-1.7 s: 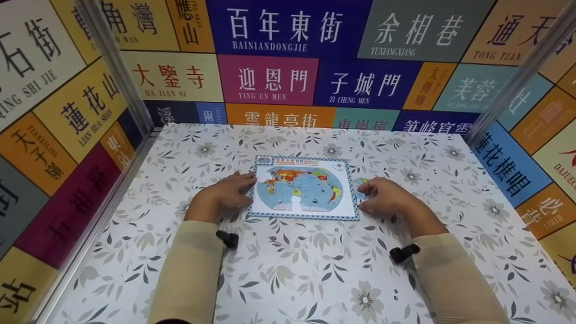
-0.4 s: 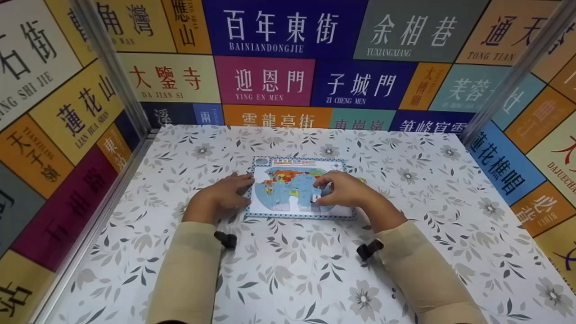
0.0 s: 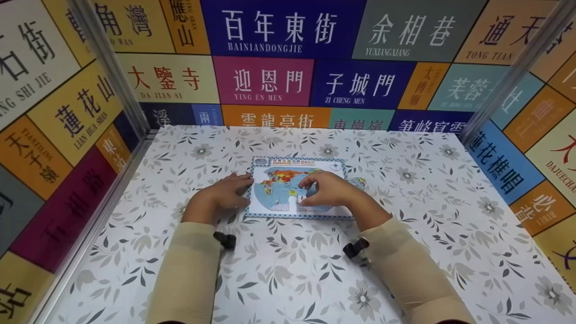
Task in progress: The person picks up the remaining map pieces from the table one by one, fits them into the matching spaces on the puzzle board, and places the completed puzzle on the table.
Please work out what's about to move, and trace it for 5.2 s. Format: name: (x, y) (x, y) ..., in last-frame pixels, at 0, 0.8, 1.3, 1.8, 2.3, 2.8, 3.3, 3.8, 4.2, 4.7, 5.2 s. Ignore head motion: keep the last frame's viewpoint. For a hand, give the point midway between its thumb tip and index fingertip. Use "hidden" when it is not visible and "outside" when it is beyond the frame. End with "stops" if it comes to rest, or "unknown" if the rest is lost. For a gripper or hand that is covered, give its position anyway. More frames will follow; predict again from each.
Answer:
right hand: (305, 192) (297, 196) (296, 199) (296, 200) (296, 199) (299, 198) (299, 199) (304, 191) (321, 179) (345, 173) (359, 171)

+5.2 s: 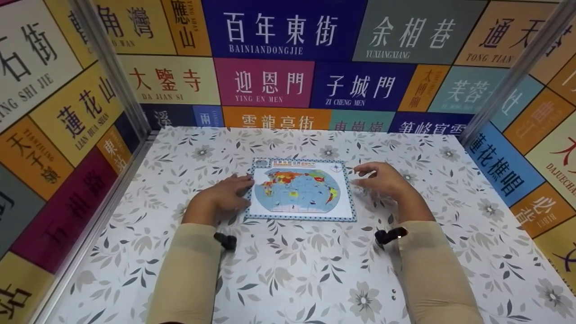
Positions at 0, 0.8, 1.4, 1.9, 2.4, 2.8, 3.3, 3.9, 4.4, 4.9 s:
blue and multicolored land puzzle piece: (359, 187) (361, 184) (362, 183) (362, 183) (361, 183) (356, 180) (340, 179) (318, 182) (286, 182) (269, 180)
right hand: (360, 172) (366, 181) (364, 180) (364, 180) (363, 179) (358, 176) (338, 176) (317, 178) (287, 180) (271, 178)

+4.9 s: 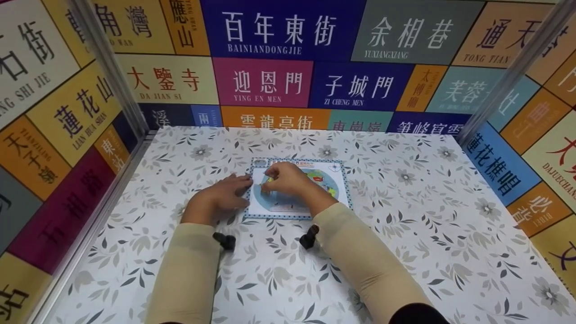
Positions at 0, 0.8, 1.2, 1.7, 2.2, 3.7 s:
right hand: (269, 178) (264, 172) (265, 174) (266, 172) (267, 174) (298, 168)

